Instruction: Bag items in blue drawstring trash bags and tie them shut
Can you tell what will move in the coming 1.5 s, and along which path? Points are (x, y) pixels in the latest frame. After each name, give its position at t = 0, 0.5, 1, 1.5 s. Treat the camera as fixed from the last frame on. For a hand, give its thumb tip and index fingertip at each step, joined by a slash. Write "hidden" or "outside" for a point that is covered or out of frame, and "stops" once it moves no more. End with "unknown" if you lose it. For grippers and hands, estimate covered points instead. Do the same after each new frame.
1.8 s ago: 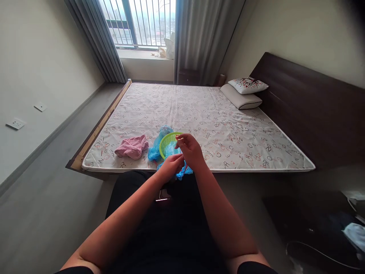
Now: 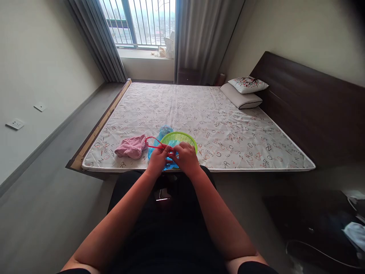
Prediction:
left hand: (174, 145)/(170, 148) (176, 154)/(176, 156) (172, 155)/(176, 153) (174, 160)/(178, 158)

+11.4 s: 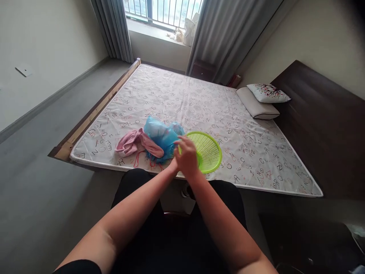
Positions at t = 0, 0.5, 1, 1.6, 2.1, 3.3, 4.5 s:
green plastic mesh basket: hidden (204, 148) (210, 144) (214, 142) stops
larger blue drawstring bag: (159, 134) (159, 134) (143, 133) (149, 130) stops
pink towel: (136, 142) (141, 140) (124, 140) (127, 141) stops
right hand: (175, 147)/(172, 143) (218, 157)/(218, 152) (224, 153)/(230, 151) (176, 152)/(172, 152) (174, 144)/(175, 141) (179, 142)/(180, 144) (183, 142)/(186, 143)

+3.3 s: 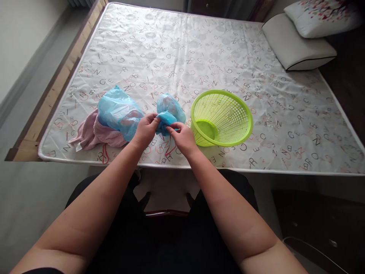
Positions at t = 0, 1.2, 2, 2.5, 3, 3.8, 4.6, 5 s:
left hand: (165, 116)/(162, 120) (169, 125)/(166, 126) (171, 129)/(167, 128) (165, 128)/(163, 125) (165, 125)/(165, 125) (168, 131)/(169, 131) stops
right hand: (165, 126)/(168, 128) (172, 124)/(177, 125) (168, 127)/(172, 129) (172, 126)/(174, 129) (171, 126)/(175, 124) (171, 127)/(173, 125) (172, 127)/(170, 129) (173, 127)/(171, 130)

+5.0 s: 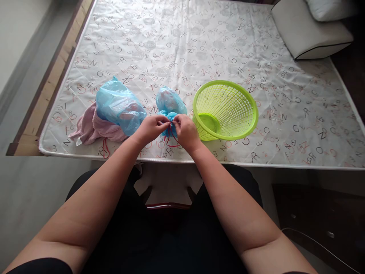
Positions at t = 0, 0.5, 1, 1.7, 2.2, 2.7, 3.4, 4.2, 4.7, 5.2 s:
left hand: (170, 124)/(169, 126) (169, 126)/(170, 127) (167, 126)/(167, 128) (168, 125)/(168, 127) (170, 122)/(166, 126) (169, 118)/(165, 124) (174, 124)/(169, 124) (170, 121)/(164, 122) (173, 116)/(165, 120) (173, 124)/(169, 128)

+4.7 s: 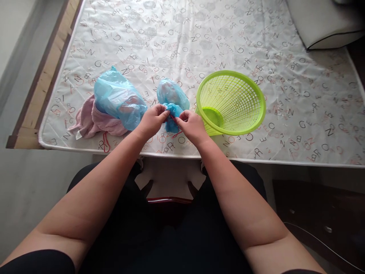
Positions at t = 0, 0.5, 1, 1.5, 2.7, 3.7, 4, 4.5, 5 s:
left hand: (175, 109)/(167, 114) (174, 118)/(170, 122) (172, 124)/(167, 126) (170, 117)/(169, 118) (172, 120)/(171, 121) (170, 121)/(168, 124) (170, 121)/(169, 121) (170, 122)/(170, 123) (167, 125)/(168, 123)
right hand: (174, 117)/(180, 122) (173, 119)/(175, 121) (171, 120)/(176, 119) (176, 116)/(178, 116) (173, 117)/(171, 119) (175, 119)/(174, 122) (176, 118)/(174, 120) (173, 118)/(175, 119) (174, 123)/(172, 123)

